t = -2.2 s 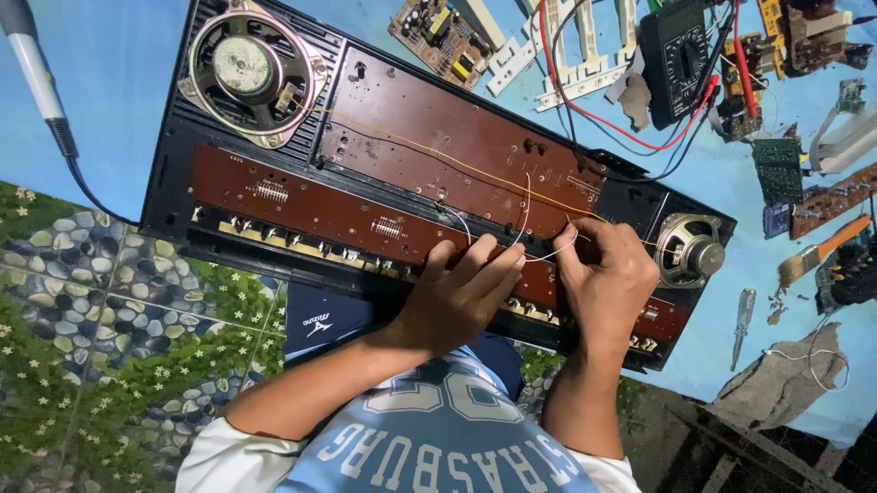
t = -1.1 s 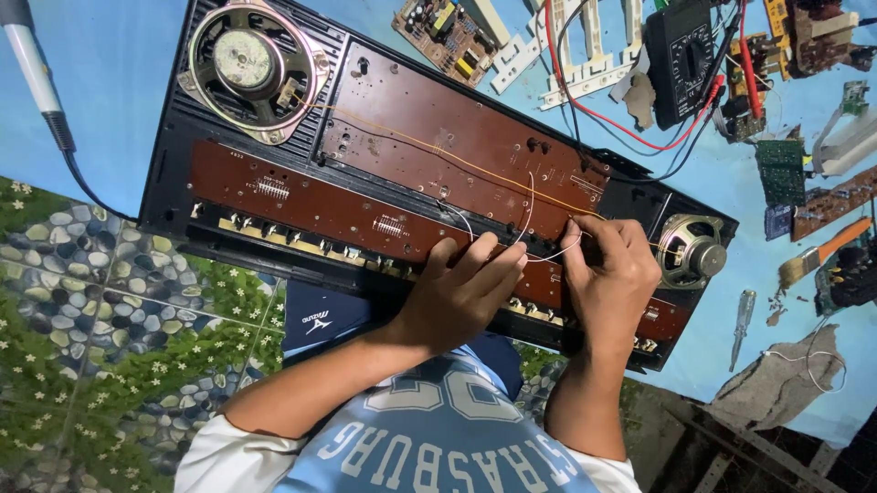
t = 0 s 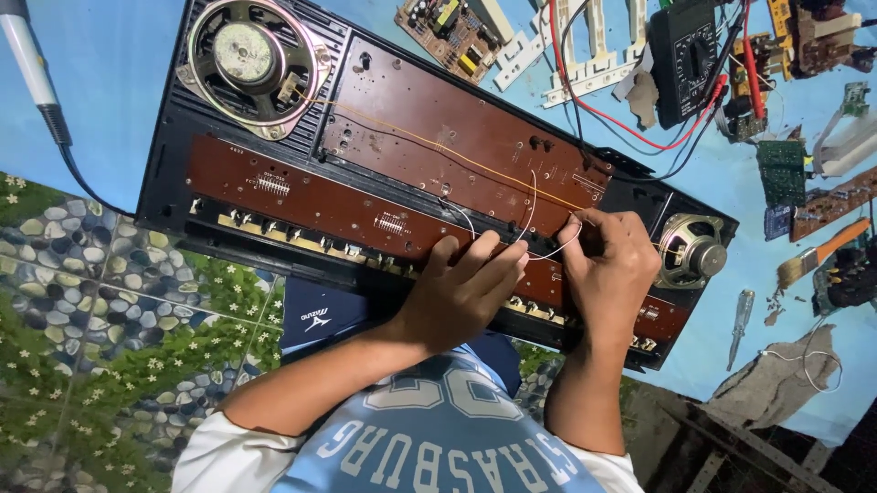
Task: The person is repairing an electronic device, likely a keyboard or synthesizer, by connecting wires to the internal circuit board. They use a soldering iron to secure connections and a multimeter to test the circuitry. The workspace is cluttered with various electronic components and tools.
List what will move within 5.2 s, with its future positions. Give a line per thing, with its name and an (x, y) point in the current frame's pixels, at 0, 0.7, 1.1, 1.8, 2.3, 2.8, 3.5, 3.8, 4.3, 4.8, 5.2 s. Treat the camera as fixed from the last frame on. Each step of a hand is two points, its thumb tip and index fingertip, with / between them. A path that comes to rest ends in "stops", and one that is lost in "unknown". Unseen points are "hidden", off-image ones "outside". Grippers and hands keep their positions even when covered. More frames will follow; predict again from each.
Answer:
right hand: (577, 221)/(578, 220) (578, 219)/(580, 221) (579, 219)/(581, 220) (570, 225)/(580, 214) (573, 222)/(576, 211) (576, 224)/(573, 215) (575, 242)/(569, 217) (574, 238)/(573, 218) (575, 232)/(570, 215) (575, 228)/(573, 217) (578, 235)/(571, 215)

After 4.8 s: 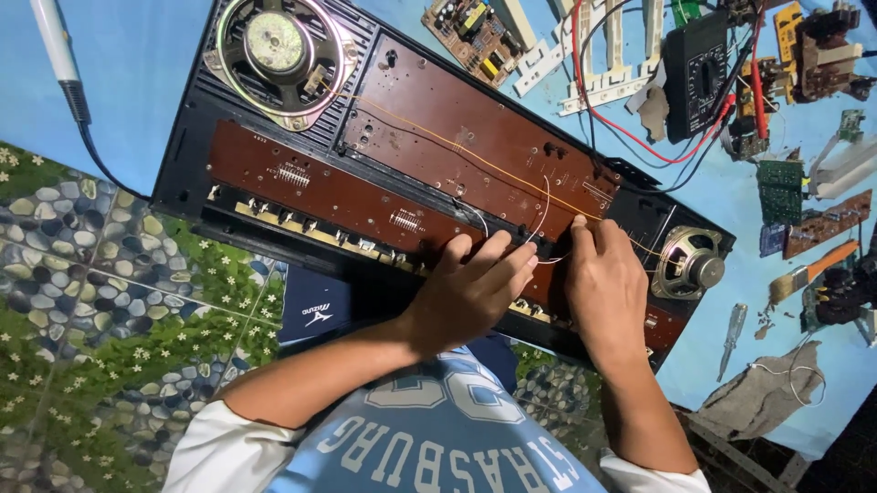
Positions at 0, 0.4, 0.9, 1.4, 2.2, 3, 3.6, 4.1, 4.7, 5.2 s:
thin white wire: (554, 262) (556, 259) (561, 256) (562, 255) (558, 259) (568, 250) (565, 249) (575, 262) (564, 270) (562, 268)
left hand: (528, 271)/(528, 258) (526, 272)/(525, 260) (524, 271)/(526, 259) (522, 272)/(524, 259) (520, 277)/(525, 263) (529, 287)/(530, 276) (529, 295)/(525, 289) (564, 284)/(572, 257) (539, 274)/(552, 254) (530, 272)/(547, 254)
right hand: (580, 234)/(578, 224) (583, 241)/(576, 222) (586, 256)/(578, 223) (583, 248)/(579, 218) (589, 259)/(576, 221) (611, 250)/(608, 224) (579, 235)/(594, 221) (569, 265)/(567, 269) (577, 264)/(578, 262) (580, 263)/(580, 261)

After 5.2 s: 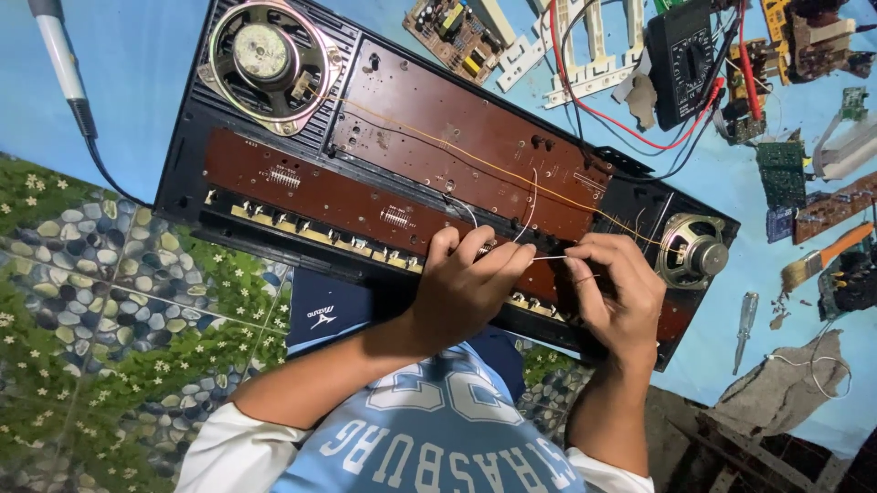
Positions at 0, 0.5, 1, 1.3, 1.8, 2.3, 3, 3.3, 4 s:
left hand: (519, 263)/(534, 244) (516, 263)/(532, 245) (517, 265)/(531, 246) (516, 265)/(530, 246) (521, 261)/(530, 246) (517, 262)/(529, 243) (520, 266)/(523, 252) stops
right hand: (570, 252)/(570, 250) (614, 244)/(610, 243) (568, 251)/(565, 250) (575, 252)/(566, 249) (624, 232)/(667, 197) (597, 270)/(614, 250) (550, 251)/(543, 244) (552, 247)/(551, 244) (557, 234)/(560, 237)

